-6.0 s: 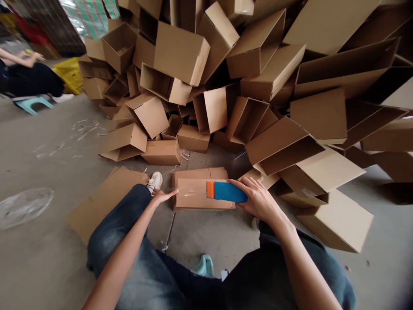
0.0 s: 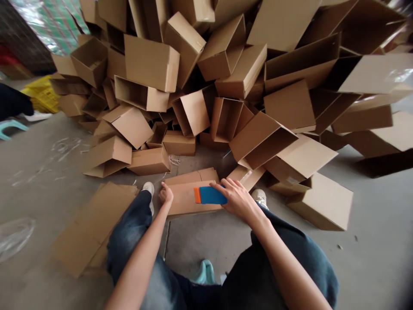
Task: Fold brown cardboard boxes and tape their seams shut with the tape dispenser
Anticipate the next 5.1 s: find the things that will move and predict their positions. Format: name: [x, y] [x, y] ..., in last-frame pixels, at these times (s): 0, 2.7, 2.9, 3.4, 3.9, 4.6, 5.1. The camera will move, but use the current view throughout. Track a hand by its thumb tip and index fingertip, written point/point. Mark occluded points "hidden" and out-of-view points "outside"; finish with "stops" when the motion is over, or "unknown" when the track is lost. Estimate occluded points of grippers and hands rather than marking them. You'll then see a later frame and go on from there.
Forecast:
blue and orange tape dispenser: [210, 195] hidden [285, 193] [269, 192] [261, 193] [242, 197] [229, 201]

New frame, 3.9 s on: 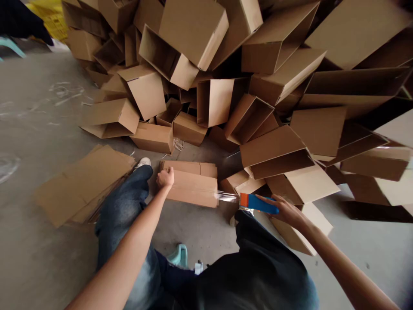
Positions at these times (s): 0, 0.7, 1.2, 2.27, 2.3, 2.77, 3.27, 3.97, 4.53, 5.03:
blue and orange tape dispenser: [258, 203] [237, 200] [224, 200] [221, 199] [220, 199] [219, 198] [240, 177] [246, 184] stops
left hand: [170, 167]/[168, 173] [170, 167]/[168, 172] [170, 167]/[168, 172] [170, 167]/[168, 172] [170, 167]/[168, 172] [169, 166]/[168, 171] [170, 167]/[168, 171] [171, 165]/[170, 170] [170, 178]/[168, 183] [178, 184]/[173, 180]
right hand: [271, 210]/[259, 195] [248, 207]/[238, 193] [226, 205]/[220, 192] [225, 205]/[221, 197] [225, 205]/[220, 197] [219, 203]/[217, 194] [242, 184]/[242, 176] [221, 192]/[224, 190] [210, 199]/[215, 187] [204, 198]/[205, 194]

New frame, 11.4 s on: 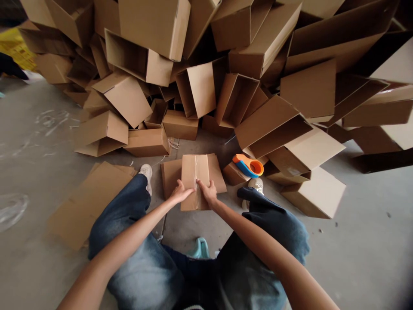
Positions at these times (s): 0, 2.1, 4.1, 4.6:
right hand: [198, 182]/[206, 180] [196, 166]/[200, 153] [213, 167]/[215, 168] [213, 168]/[212, 167]

